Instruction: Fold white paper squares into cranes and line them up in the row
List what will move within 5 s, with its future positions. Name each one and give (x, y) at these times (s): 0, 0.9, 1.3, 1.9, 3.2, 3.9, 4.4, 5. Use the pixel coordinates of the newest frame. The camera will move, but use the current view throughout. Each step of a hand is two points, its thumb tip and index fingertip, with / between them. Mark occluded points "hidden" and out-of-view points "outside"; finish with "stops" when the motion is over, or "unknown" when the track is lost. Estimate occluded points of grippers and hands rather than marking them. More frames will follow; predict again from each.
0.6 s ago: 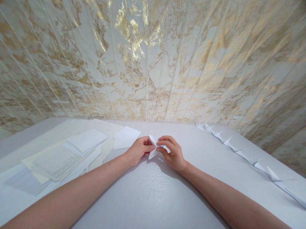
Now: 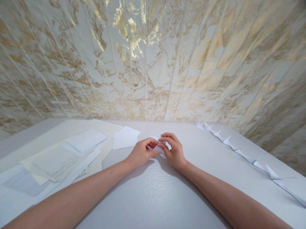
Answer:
left hand: (158, 152)/(160, 147) (155, 145)/(154, 142) (152, 142)/(153, 140) (151, 140)/(154, 141) (150, 141)/(152, 142) (155, 145)/(155, 145) (153, 144)/(153, 146) (152, 140)/(149, 137)

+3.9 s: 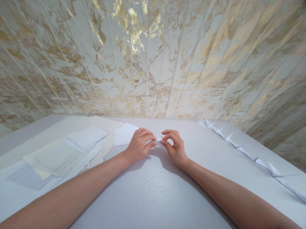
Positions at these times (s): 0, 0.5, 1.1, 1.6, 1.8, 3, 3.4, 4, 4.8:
left hand: (157, 142)/(156, 142) (154, 140)/(154, 143) (153, 137)/(150, 133) (154, 139)/(152, 137) (152, 139)/(150, 137) (157, 143)/(156, 144) (155, 143)/(153, 143) (156, 144)/(154, 137) (158, 149)/(152, 151)
right hand: (162, 140)/(163, 143) (160, 142)/(161, 144) (163, 140)/(160, 143) (157, 147)/(158, 145) (161, 142)/(163, 138) (157, 143)/(159, 145) (157, 144)/(158, 142) (158, 142)/(157, 144) (157, 143)/(162, 149)

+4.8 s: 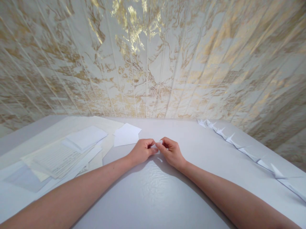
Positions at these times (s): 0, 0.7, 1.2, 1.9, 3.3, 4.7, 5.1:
partly folded white paper crane: (156, 146) (156, 144) (157, 143) (156, 141) (159, 146) (156, 143) (157, 155)
left hand: (158, 150)/(152, 152) (155, 142)/(154, 151) (157, 142)/(154, 138) (159, 144)/(155, 145) (159, 154)/(157, 147) (156, 143)/(154, 149) (149, 152)/(155, 154)
right hand: (157, 144)/(162, 150) (155, 146)/(161, 147) (160, 138)/(162, 147) (157, 142)/(158, 144) (156, 142)/(162, 151) (157, 144)/(160, 147) (164, 153)/(158, 156)

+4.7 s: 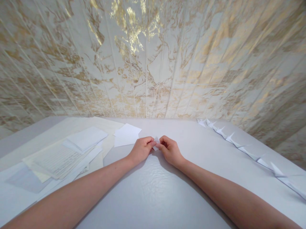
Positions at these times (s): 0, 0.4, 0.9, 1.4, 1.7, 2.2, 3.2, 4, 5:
partly folded white paper crane: (156, 143) (157, 154) (157, 172) (158, 174) (157, 172) (156, 171) (158, 173) stops
left hand: (156, 143)/(154, 149) (149, 152)/(155, 154) (152, 170)/(156, 168) (156, 172)/(155, 173) (153, 165)/(153, 171) (153, 162)/(153, 167) (157, 168)/(154, 168) (150, 168)/(151, 171) (152, 164)/(150, 169)
right hand: (157, 144)/(160, 147) (164, 153)/(158, 156) (160, 172)/(156, 170) (160, 173)/(159, 173) (162, 169)/(159, 171) (160, 163)/(162, 169) (160, 163)/(162, 168) (159, 164)/(161, 167) (158, 164)/(160, 165)

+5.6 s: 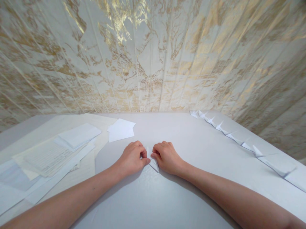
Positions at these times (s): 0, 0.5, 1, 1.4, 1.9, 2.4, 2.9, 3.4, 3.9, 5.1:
partly folded white paper crane: (153, 161) (152, 161) (152, 162) (152, 163) (152, 155) (152, 157) (152, 152) (151, 150) (150, 151) (151, 152)
left hand: (148, 159)/(145, 160) (147, 156)/(146, 159) (146, 158)/(146, 156) (148, 159)/(146, 157) (153, 156)/(149, 149) (155, 158)/(147, 150) (151, 150)/(144, 148) (154, 154)/(149, 151) (152, 152)/(147, 154) (146, 155)/(147, 161)
right hand: (153, 155)/(154, 156) (153, 155)/(154, 156) (153, 156)/(155, 155) (154, 158)/(155, 157) (153, 152)/(156, 148) (152, 154)/(159, 150) (155, 148)/(154, 148) (152, 148)/(152, 150) (154, 151)/(150, 153) (156, 153)/(151, 154)

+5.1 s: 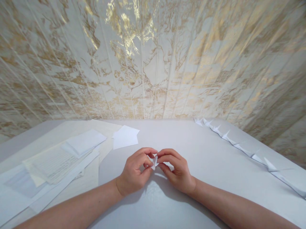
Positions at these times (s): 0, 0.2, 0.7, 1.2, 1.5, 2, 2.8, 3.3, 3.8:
partly folded white paper crane: (155, 162) (155, 163) (155, 164) (155, 164) (155, 162) (154, 169) (154, 174) (155, 175) (156, 177)
left hand: (150, 165)/(151, 171) (150, 166)/(151, 171) (152, 168)/(151, 171) (155, 167)/(149, 170) (157, 161)/(150, 164) (158, 165)/(154, 155) (151, 165)/(154, 162) (151, 167)/(154, 165) (152, 177)/(155, 177)
right hand: (161, 163)/(156, 164) (161, 164)/(157, 165) (162, 166)/(157, 167) (161, 167)/(159, 168) (158, 160)/(161, 162) (154, 168)/(160, 163) (160, 169)/(157, 172) (162, 170)/(157, 173) (159, 177)/(155, 175)

